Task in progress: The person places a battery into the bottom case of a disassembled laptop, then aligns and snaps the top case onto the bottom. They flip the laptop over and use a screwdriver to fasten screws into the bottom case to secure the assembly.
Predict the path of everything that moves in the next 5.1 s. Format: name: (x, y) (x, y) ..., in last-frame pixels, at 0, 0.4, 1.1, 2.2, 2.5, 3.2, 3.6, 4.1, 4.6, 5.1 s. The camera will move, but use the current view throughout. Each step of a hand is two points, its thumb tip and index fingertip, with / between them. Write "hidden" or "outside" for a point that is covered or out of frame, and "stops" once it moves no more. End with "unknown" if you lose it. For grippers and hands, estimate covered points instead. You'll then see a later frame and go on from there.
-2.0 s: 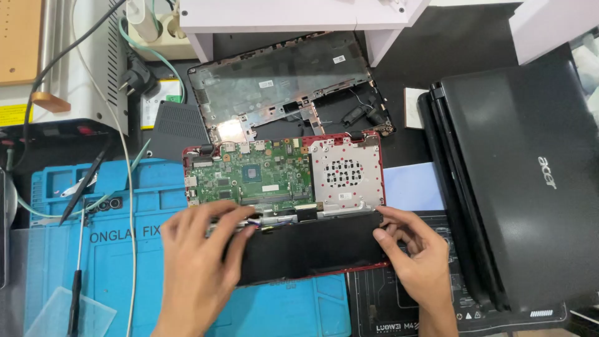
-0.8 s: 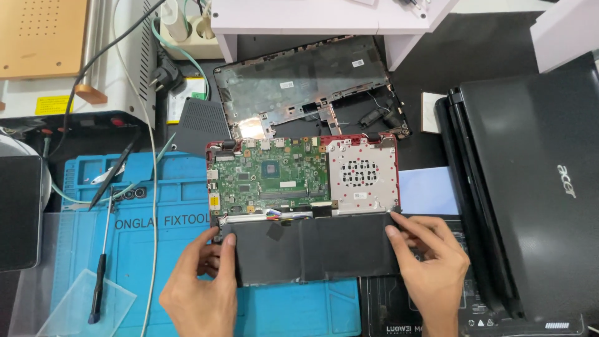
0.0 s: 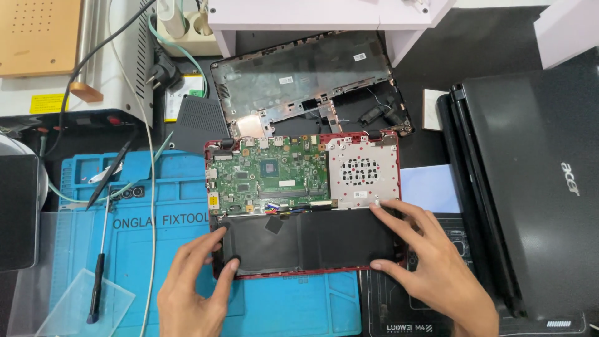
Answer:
left hand: (231, 260)/(219, 228) (237, 264)/(223, 227) (253, 267)/(234, 215) (235, 263)/(216, 223) (230, 261)/(214, 224) (230, 265)/(212, 241) (232, 265)/(215, 240) (243, 268)/(222, 244) stops
right hand: (375, 265)/(375, 206) (373, 268)/(369, 203) (377, 268)/(372, 209) (378, 272)/(382, 211) (384, 255)/(382, 214) (392, 234)/(399, 206) (390, 233)/(399, 206) (397, 225)/(399, 205) (399, 224)/(400, 206) (392, 223)/(395, 203)

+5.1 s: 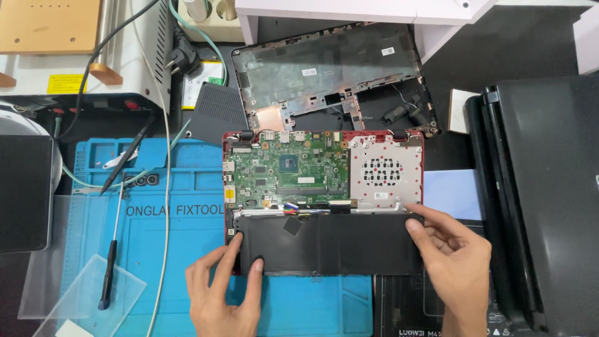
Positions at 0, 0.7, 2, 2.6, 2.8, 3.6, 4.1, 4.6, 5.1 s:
left hand: (259, 264)/(237, 237) (256, 259)/(241, 233) (256, 255)/(238, 228) (261, 257)/(218, 227) (258, 258)/(217, 229) (273, 246)/(283, 217) (276, 242)/(284, 212) (277, 238)/(282, 212) (280, 242)/(282, 217)
right hand: (410, 225)/(414, 204) (407, 232)/(426, 197) (399, 235)/(416, 229) (395, 236)/(418, 231) stops

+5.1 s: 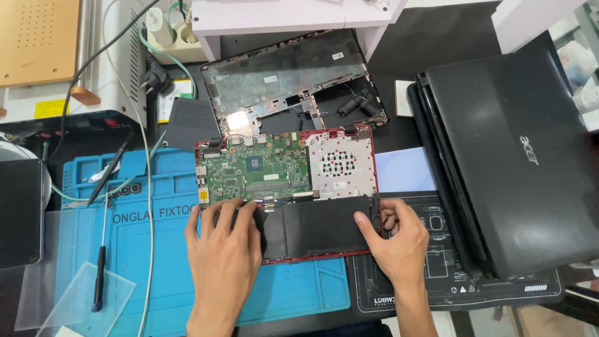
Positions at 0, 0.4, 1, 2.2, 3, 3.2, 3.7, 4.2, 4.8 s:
left hand: (252, 227)/(251, 204) (255, 223)/(251, 206) (256, 225)/(249, 207) (257, 226)/(247, 206) (258, 228)/(250, 207) (259, 227)/(253, 206) (262, 227)/(251, 203) (263, 229)/(253, 200) (245, 260)/(221, 226)
right hand: (359, 215)/(379, 208) (307, 227)/(310, 203) (271, 230)/(268, 202) (274, 229)/(267, 203) (275, 230)/(268, 203) (276, 230)/(267, 201) (274, 231)/(267, 201) (274, 231)/(266, 202) (335, 237)/(351, 188)

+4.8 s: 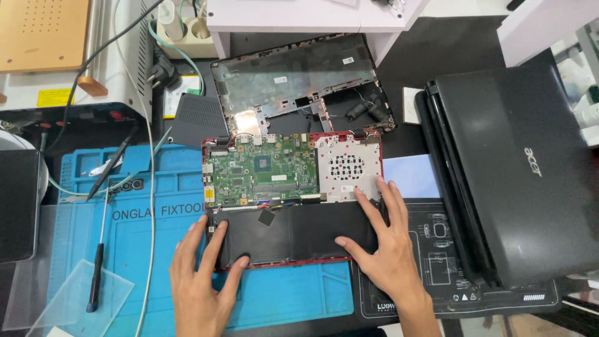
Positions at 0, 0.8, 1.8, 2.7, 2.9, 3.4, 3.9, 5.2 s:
black-handled screwdriver: (100, 251) (100, 251) (100, 251) (100, 251) (100, 251) (100, 251) (100, 251) (243, 210)
left hand: (245, 260)/(222, 225) (266, 272)/(244, 230) (239, 257)/(215, 226) (213, 249)/(194, 225) (212, 249)/(198, 225) (214, 249)/(197, 227) (117, 255)/(83, 245) (234, 217)/(235, 201)
right hand: (337, 241)/(356, 193) (317, 262)/(328, 212) (369, 238)/(383, 196) (372, 225)/(386, 188) (360, 237)/(369, 193) (362, 236)/(372, 196) (307, 263)/(285, 244) (300, 201)/(298, 197)

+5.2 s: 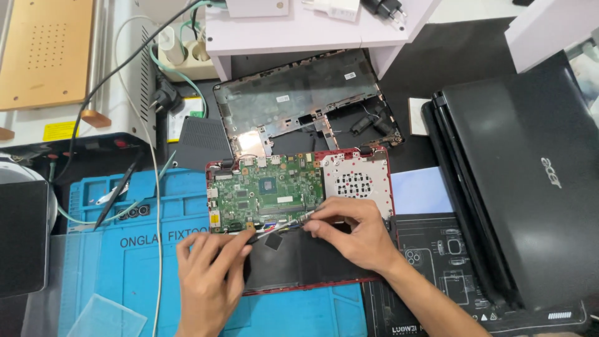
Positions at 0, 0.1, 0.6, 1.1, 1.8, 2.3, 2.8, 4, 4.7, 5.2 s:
black-handled screwdriver: (255, 239) (246, 217) (219, 214) (222, 213) (150, 284) (167, 278) (176, 277) (201, 258) (165, 267) (202, 278)
left hand: (246, 246)/(246, 230) (241, 223)/(244, 208) (212, 217)/(217, 205) (217, 216)/(219, 203) (102, 329)/(115, 290) (131, 329)/(138, 286) (160, 301)/(148, 285) (181, 298)/(149, 293) (139, 298)/(113, 287) (177, 300)/(176, 273)
right hand: (312, 226)/(310, 222) (313, 210)/(304, 203) (310, 193)/(303, 184) (306, 197)/(300, 187) (263, 289)/(241, 235) (257, 298)/(236, 260) (258, 298)/(236, 260) (258, 300)/(237, 262) (258, 295)/(243, 246) (287, 261)/(283, 244)

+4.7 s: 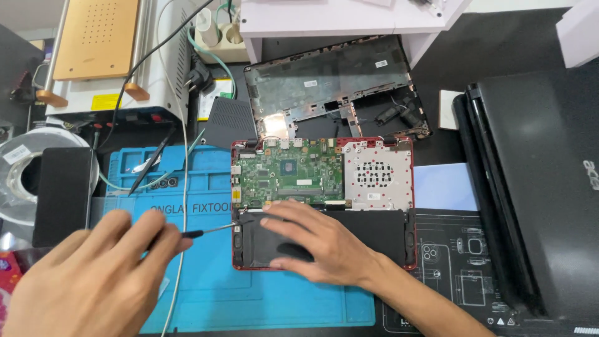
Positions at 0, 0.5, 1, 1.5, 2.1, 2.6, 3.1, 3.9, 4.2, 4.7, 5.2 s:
black-handled screwdriver: (192, 234) (224, 248) (240, 243) (239, 231) (304, 220) (322, 209) (388, 211) hidden hidden hidden (303, 163)
left hand: (167, 258)/(146, 247) (201, 264)/(201, 239) (221, 255)/(221, 234) (224, 240)/(216, 225) (285, 232)/(285, 207) (300, 220)/(307, 195) (362, 228)/(363, 213) (424, 243)/(400, 220) (448, 247)/(431, 214) (436, 257)/(419, 226) (289, 175)/(271, 172)
right hand: (275, 270)/(264, 222) (305, 241)/(302, 223) (305, 237)/(300, 228) (351, 204)/(354, 197) (395, 210)/(400, 202) (397, 207)/(402, 199) (417, 187)/(421, 156) (409, 192)/(408, 164) (409, 194)/(406, 165) (407, 192)/(406, 164) (404, 195)/(403, 170)

